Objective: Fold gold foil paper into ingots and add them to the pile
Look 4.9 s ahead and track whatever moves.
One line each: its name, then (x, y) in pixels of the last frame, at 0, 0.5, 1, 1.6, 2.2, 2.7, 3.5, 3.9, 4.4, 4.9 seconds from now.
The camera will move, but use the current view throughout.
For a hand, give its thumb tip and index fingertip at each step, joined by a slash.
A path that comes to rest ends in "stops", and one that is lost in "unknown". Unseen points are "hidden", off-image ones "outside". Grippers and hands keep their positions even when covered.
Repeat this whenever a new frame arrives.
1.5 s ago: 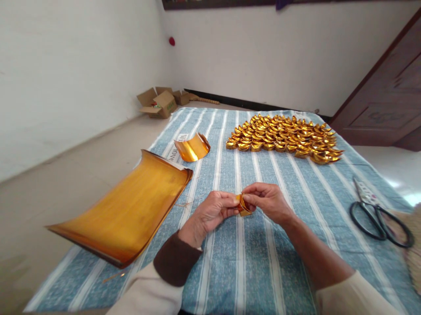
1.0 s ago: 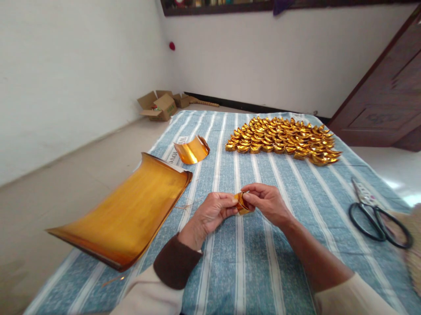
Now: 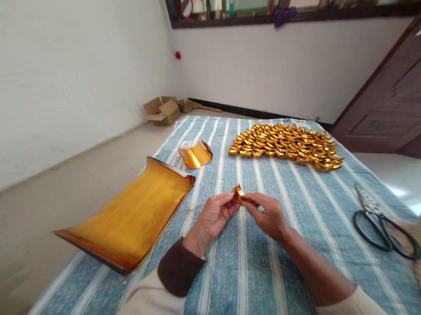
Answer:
folded gold foil ingot: (238, 193) (239, 198) (239, 195) (238, 196) (236, 197) (236, 196) (235, 196) (238, 203) (241, 207) (241, 206)
left hand: (235, 194)/(238, 193) (232, 194)/(236, 196) (237, 200)/(236, 196) (236, 198)/(237, 197) (237, 199)/(241, 196) (238, 198)/(241, 197) (233, 194)/(238, 192) (237, 198)/(240, 200) (239, 200)/(244, 204) (239, 199)/(246, 203)
right hand: (243, 203)/(238, 200) (251, 204)/(239, 203) (243, 209)/(239, 197) (245, 207)/(237, 198) (242, 206)/(236, 201) (243, 206)/(236, 202) (243, 204)/(238, 205) (249, 198)/(244, 190) (247, 200)/(243, 200) (247, 198)/(244, 198)

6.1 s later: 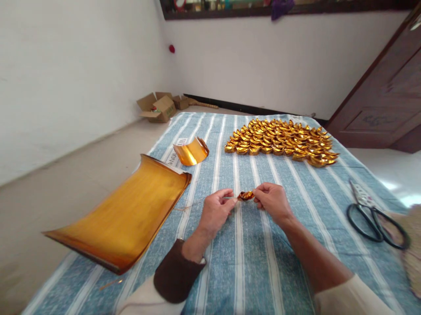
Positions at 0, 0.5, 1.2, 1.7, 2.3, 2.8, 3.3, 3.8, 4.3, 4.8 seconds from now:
left hand: (235, 200)/(234, 192) (239, 203)/(242, 192) (239, 203)/(246, 200) (241, 201)/(247, 199) (241, 200)/(246, 201) (240, 199)/(246, 200) (240, 199)/(246, 201) (240, 199)/(245, 202) (237, 198)/(243, 198) (238, 199)/(242, 198)
right hand: (253, 191)/(253, 197) (248, 199)/(247, 188) (248, 200)/(244, 204) (247, 199)/(241, 203) (246, 200)/(242, 205) (245, 200)/(244, 205) (244, 200)/(244, 205) (245, 200)/(243, 204) stops

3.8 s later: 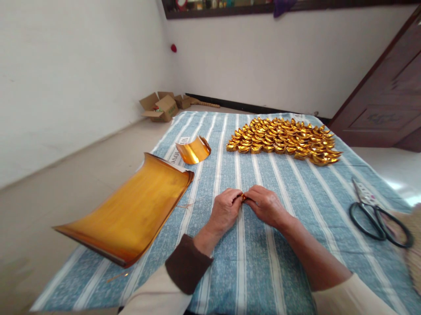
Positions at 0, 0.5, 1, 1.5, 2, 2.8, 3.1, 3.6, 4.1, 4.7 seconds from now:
left hand: (242, 197)/(246, 199) (239, 196)/(245, 196) (240, 196)/(244, 196) (235, 191)/(239, 194) (236, 200)/(238, 196) (236, 198)/(241, 198) (235, 198)/(241, 199) (235, 198)/(242, 198) (235, 196)/(238, 195) (233, 194)/(237, 193)

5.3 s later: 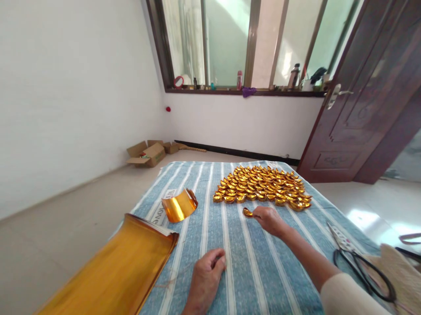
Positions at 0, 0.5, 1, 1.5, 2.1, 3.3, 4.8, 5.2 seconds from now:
folded gold foil ingot: (248, 213) (251, 200) stops
small gold foil sheet with white back: (180, 207) (180, 207) (180, 207) (180, 207) (180, 207) (180, 205) (234, 249) (241, 245)
left hand: (223, 258)/(227, 255) (224, 259)/(229, 260) (224, 259)/(229, 259) (225, 262)/(231, 264) (196, 234)/(200, 236) (195, 218)/(191, 210) (218, 239)/(219, 238) (239, 275)/(240, 255)
right hand: (255, 215)/(255, 222) (260, 200)/(256, 205) (258, 200)/(255, 203) (237, 246)/(237, 253) (236, 245)/(236, 254) (236, 244)/(234, 252) (248, 234)/(246, 231) (256, 238)/(248, 237)

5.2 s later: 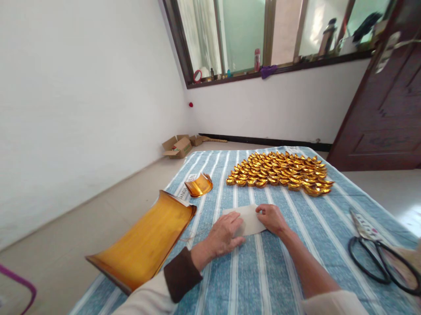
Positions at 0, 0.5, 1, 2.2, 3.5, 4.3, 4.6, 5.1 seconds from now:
small gold foil sheet with white back: (246, 220) (247, 218) (242, 214) (238, 209) stops
left hand: (242, 242)/(244, 227) (243, 233)/(243, 232) (238, 223)/(238, 229) (258, 240)/(253, 222) (255, 242)/(253, 221) (253, 246)/(252, 218) stops
right hand: (261, 216)/(254, 214) (260, 214)/(258, 212) (253, 227)/(251, 222) (255, 211)/(252, 209) (254, 212)/(251, 216) (254, 212)/(251, 216) (252, 212)/(251, 216) (251, 213)/(250, 214)

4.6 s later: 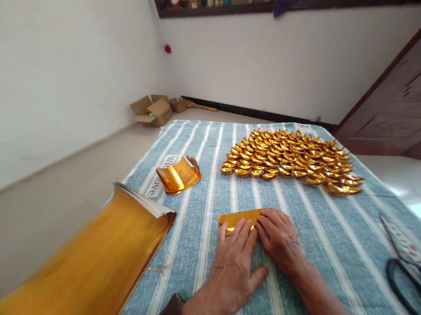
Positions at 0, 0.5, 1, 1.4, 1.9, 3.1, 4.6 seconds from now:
left hand: (259, 267)/(258, 230) (257, 268)/(257, 230) (256, 265)/(256, 231) (257, 265)/(255, 230) (256, 266)/(256, 228) (221, 255)/(225, 236) (223, 256)/(230, 246)
right hand: (260, 222)/(256, 225) (257, 223)/(256, 223) (262, 220)/(257, 220) (267, 219)/(260, 216) (256, 225)/(253, 230) (250, 225)/(251, 228) (264, 222)/(262, 222)

